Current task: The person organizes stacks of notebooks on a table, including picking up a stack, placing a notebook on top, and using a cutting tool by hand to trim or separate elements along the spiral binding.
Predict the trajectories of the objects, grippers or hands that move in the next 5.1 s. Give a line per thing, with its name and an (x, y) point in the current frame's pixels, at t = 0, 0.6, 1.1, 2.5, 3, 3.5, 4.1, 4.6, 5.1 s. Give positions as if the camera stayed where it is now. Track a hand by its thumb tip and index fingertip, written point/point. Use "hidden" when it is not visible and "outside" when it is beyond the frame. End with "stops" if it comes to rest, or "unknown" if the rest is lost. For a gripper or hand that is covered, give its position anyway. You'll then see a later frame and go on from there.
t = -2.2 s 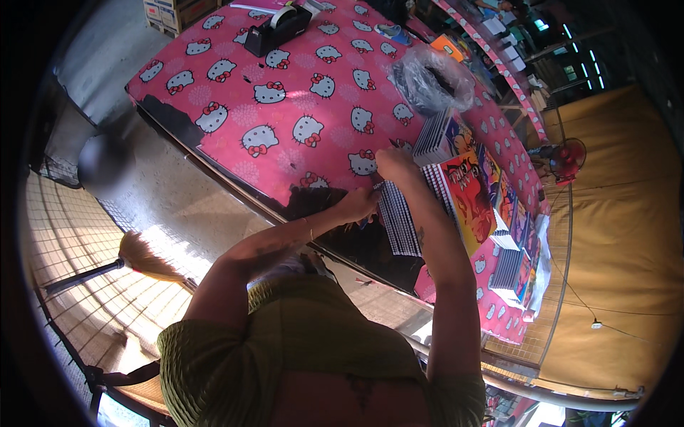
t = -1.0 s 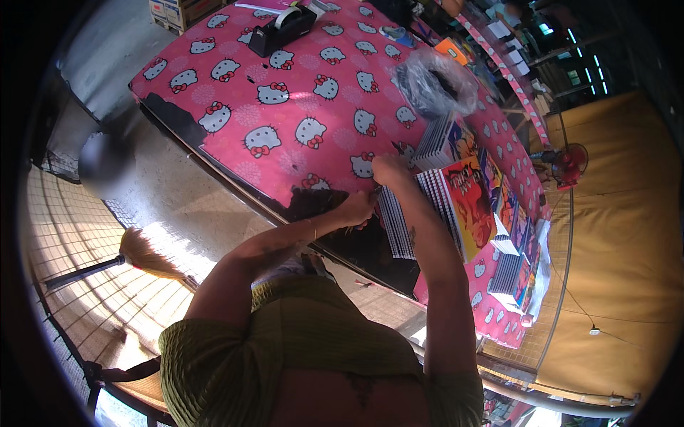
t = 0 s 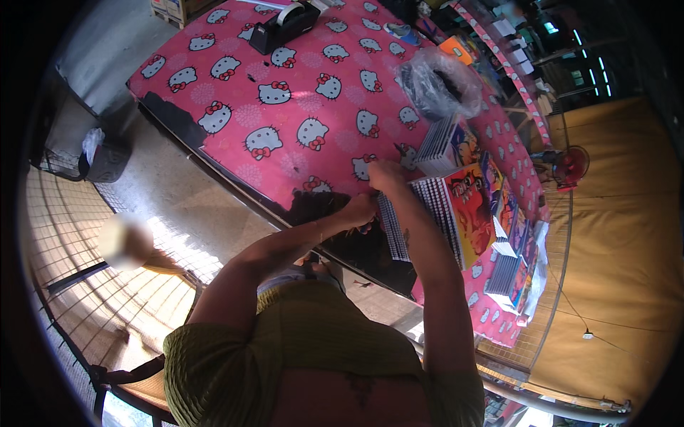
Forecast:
blue-handled cutting pliers: hidden hidden (314, 186) (402, 200) (397, 201) (389, 197) (387, 202) (396, 191) (395, 193)
left hand: (377, 199)/(376, 212) (379, 199)/(376, 213) (315, 171)/(317, 178) (400, 184)/(404, 192) (398, 185)/(401, 190) (395, 188)/(395, 192) (395, 187)/(396, 192) (396, 192)/(392, 194) (395, 192)/(395, 189)
right hand: (375, 176)/(376, 173) (370, 174)/(371, 173) (459, 67)/(455, 67) (426, 195)/(431, 178) stops

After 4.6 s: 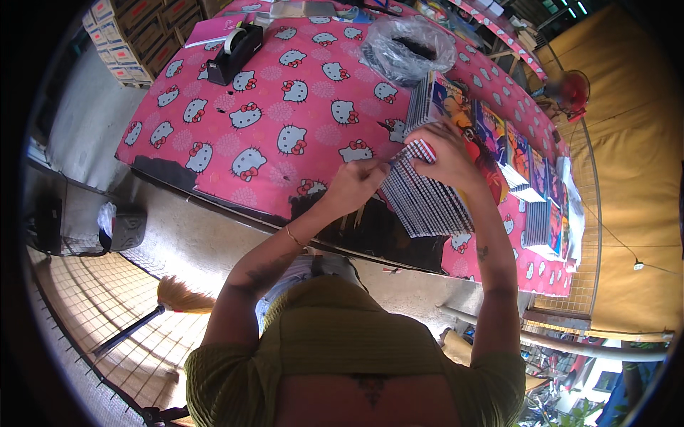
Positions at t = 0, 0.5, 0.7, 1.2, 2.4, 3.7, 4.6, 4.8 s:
blue-handled cutting pliers: (385, 168) (383, 170) (381, 184) (381, 183) (373, 186) (370, 189) stops
left hand: (383, 168)/(383, 172) (382, 169)/(384, 165) (380, 169)/(387, 168) (380, 166)/(384, 165) (377, 167)/(379, 181) (374, 172)/(375, 174) (369, 173)/(373, 181) (371, 175)/(373, 183)

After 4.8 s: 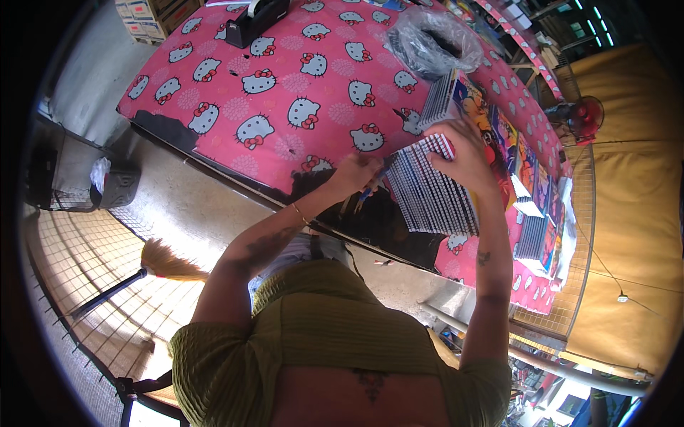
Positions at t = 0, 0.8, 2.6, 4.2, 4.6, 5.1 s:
blue-handled cutting pliers: (376, 177) (374, 183) (369, 186) (372, 176) (372, 175) (347, 151)
left hand: (381, 162)/(381, 170) (377, 166)/(378, 170) (372, 169)/(373, 174) (371, 167)/(365, 172) (373, 172)/(367, 170) (349, 153)/(348, 154)
right hand: (435, 155)/(433, 135) (435, 155)/(433, 136) (434, 155)/(435, 135) (433, 154)/(433, 135) (433, 154)/(433, 134) (511, 155)/(508, 121)

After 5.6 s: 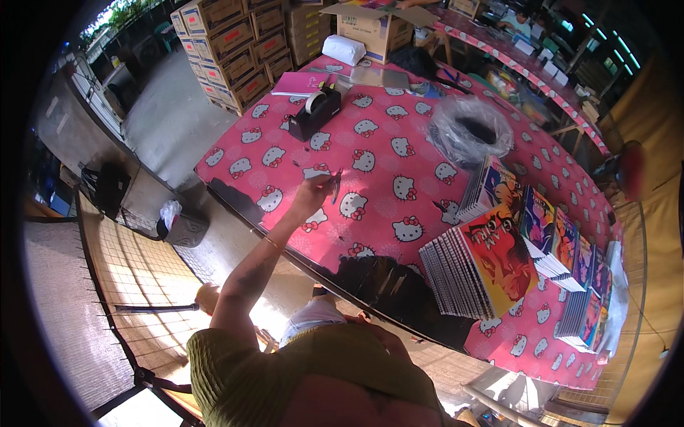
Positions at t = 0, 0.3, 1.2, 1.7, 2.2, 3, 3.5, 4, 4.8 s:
blue-handled cutting pliers: (336, 184) (329, 80) (334, 91) stops
black tape dispenser: (314, 113) (314, 113) (322, 114) (355, 116) stops
bunch of clear plastic sleeves: (327, 77) (327, 77) (327, 77) (327, 77) (327, 77) (327, 77) (327, 77) (333, 75) (349, 78)
left hand: (336, 184)/(338, 179) (327, 84)/(331, 77) (316, 130)/(305, 113) (397, 188)/(396, 166) (257, 166)/(246, 156) (286, 119)/(285, 109) (359, 118)/(367, 102) (353, 91)/(350, 86) (348, 67)/(352, 66)
right hand: (379, 314)/(373, 308) (374, 290)/(373, 288) (331, 294)/(333, 299) (338, 301)/(329, 304) (346, 298)/(346, 289) (354, 198)/(358, 196) (410, 175)/(396, 150) (341, 248)/(359, 238) (346, 248)/(359, 238)

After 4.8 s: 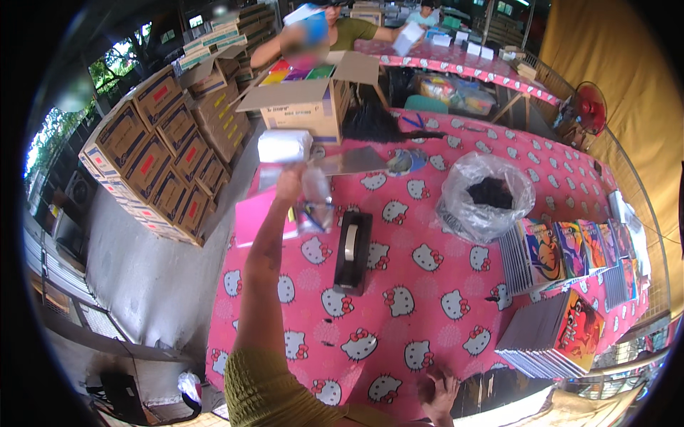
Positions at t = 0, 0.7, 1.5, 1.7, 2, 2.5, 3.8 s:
bunch of clear plastic sleeves: (314, 192) (143, 202) (542, 412) outside (492, 350) (436, 344) (635, 372)
left hand: (303, 173)/(307, 170) (190, 227)/(170, 207) (516, 426)/(519, 425) outside (436, 369)/(439, 357) (423, 330)/(417, 311) (628, 328)/(635, 315)
right hand: (424, 387)/(433, 374) (429, 383)/(434, 372) outside outside (541, 421)/(539, 416) (543, 330)/(552, 313) (618, 335)/(621, 335)

